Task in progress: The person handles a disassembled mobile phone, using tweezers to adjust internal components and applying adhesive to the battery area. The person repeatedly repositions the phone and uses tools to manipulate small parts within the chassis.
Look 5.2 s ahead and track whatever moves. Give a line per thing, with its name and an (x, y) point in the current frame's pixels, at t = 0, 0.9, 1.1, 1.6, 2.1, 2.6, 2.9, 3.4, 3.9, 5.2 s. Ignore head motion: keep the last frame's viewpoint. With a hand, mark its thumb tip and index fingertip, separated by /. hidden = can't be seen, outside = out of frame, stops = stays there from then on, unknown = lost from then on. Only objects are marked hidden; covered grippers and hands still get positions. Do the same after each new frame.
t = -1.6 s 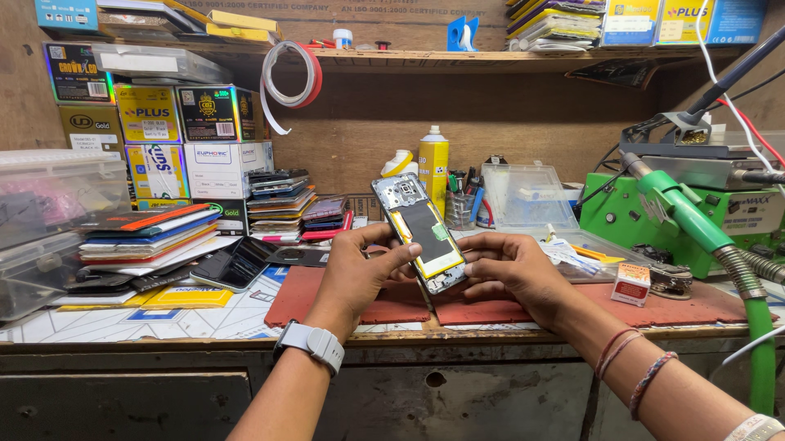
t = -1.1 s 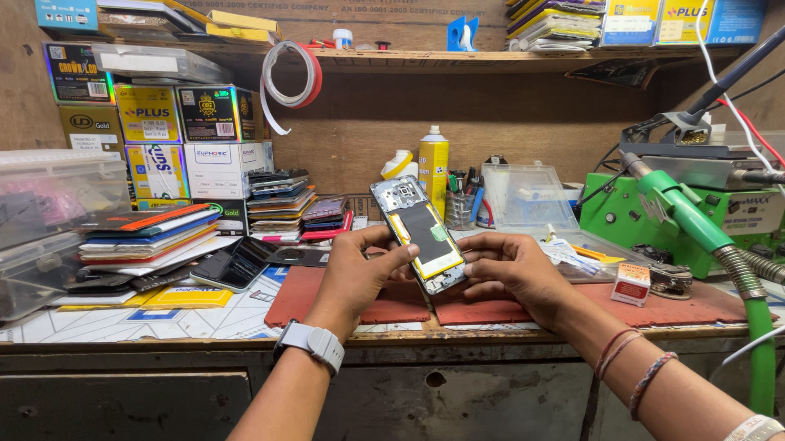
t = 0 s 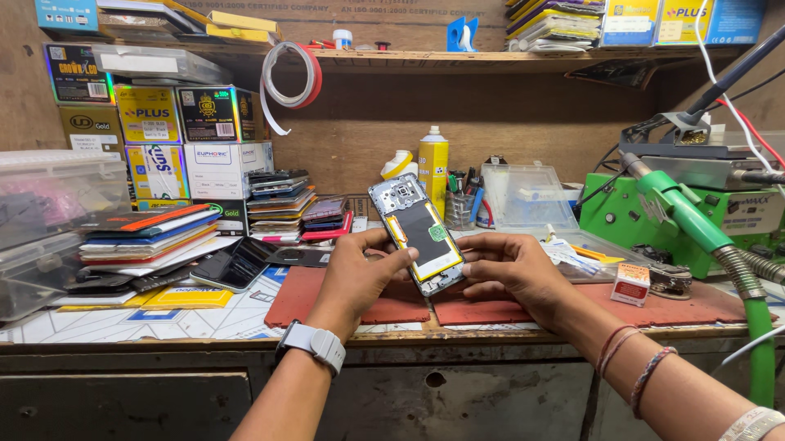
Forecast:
left hand: (417, 256)/(416, 243) (423, 281)/(420, 244) stops

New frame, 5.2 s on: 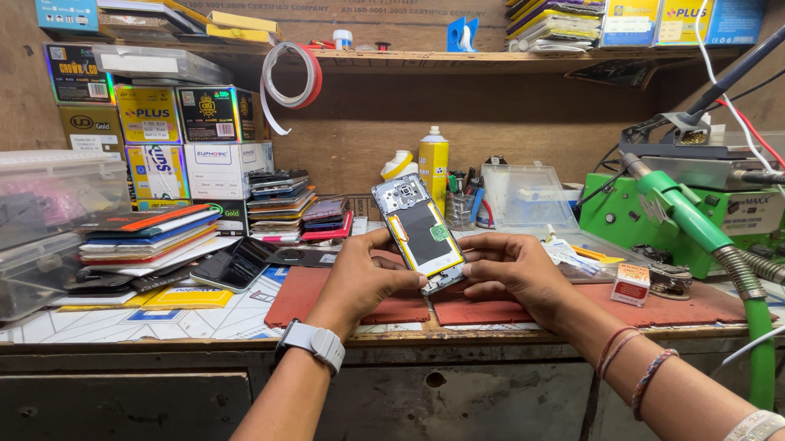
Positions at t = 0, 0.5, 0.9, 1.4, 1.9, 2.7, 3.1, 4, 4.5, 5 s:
left hand: (422, 284)/(421, 244) (420, 285)/(419, 243) (424, 284)/(420, 245) (422, 286)/(420, 244) (419, 285)/(420, 242) (419, 278)/(418, 237) (417, 278)/(415, 237) (419, 278)/(410, 235) stops

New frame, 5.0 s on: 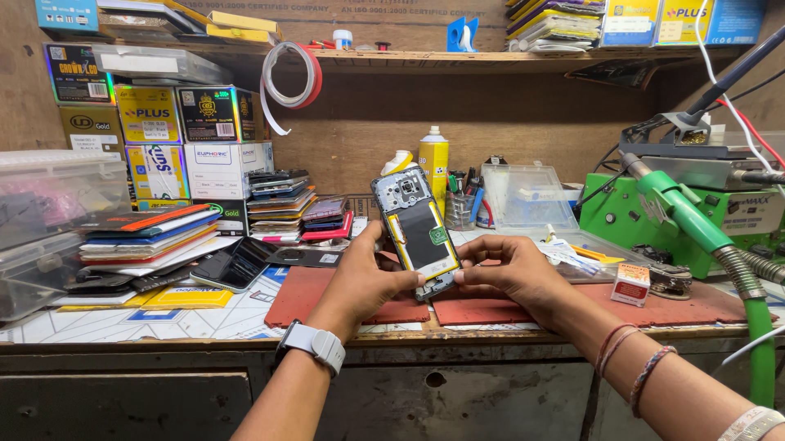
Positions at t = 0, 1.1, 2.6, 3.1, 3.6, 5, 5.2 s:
disassembled mobile phone: (417, 233) (419, 234) (442, 237) stops
left hand: (421, 279)/(409, 237) (417, 271)/(409, 241) (434, 272)/(421, 267) stops
right hand: (460, 275)/(453, 261) (459, 274)/(461, 267) (463, 255)/(467, 263) (465, 252)/(465, 262) (463, 250)/(465, 261) (459, 256)/(457, 258) (454, 266)/(448, 260)

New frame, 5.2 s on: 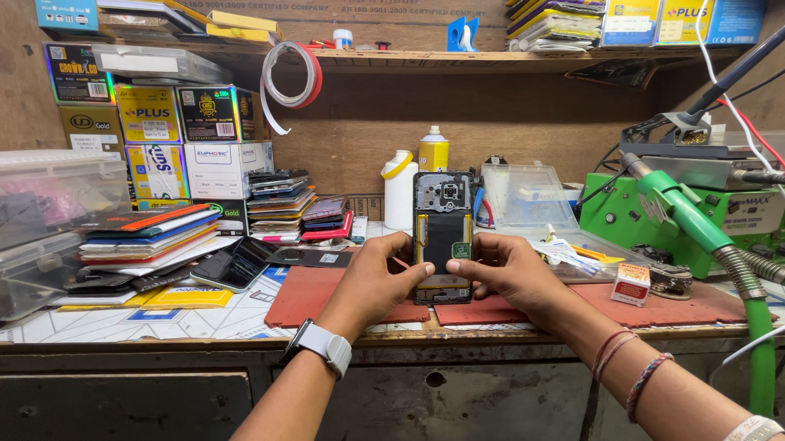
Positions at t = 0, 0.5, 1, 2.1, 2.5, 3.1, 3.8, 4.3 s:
left hand: (433, 268)/(421, 270) (432, 267)/(421, 269) (433, 268)/(423, 268) (427, 242)/(420, 265) (428, 244)/(421, 264) (434, 262)/(421, 267) (431, 264)/(420, 270) (434, 273)/(425, 264)

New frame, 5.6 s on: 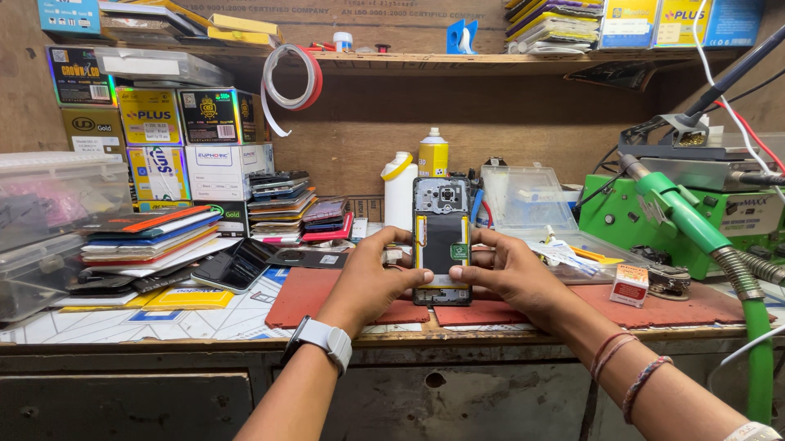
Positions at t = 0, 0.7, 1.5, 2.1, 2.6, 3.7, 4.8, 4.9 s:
left hand: (431, 276)/(419, 248) (426, 277)/(416, 251) (425, 277)/(407, 224) (425, 277)/(409, 224) (425, 277)/(408, 225) (425, 278)/(410, 220) stops
right hand: (454, 273)/(447, 242) (458, 279)/(460, 227) (470, 286)/(456, 222) (474, 290)/(456, 221) (469, 293)/(455, 221) (474, 281)/(457, 221) (466, 290)/(456, 225) (465, 289)/(457, 226)

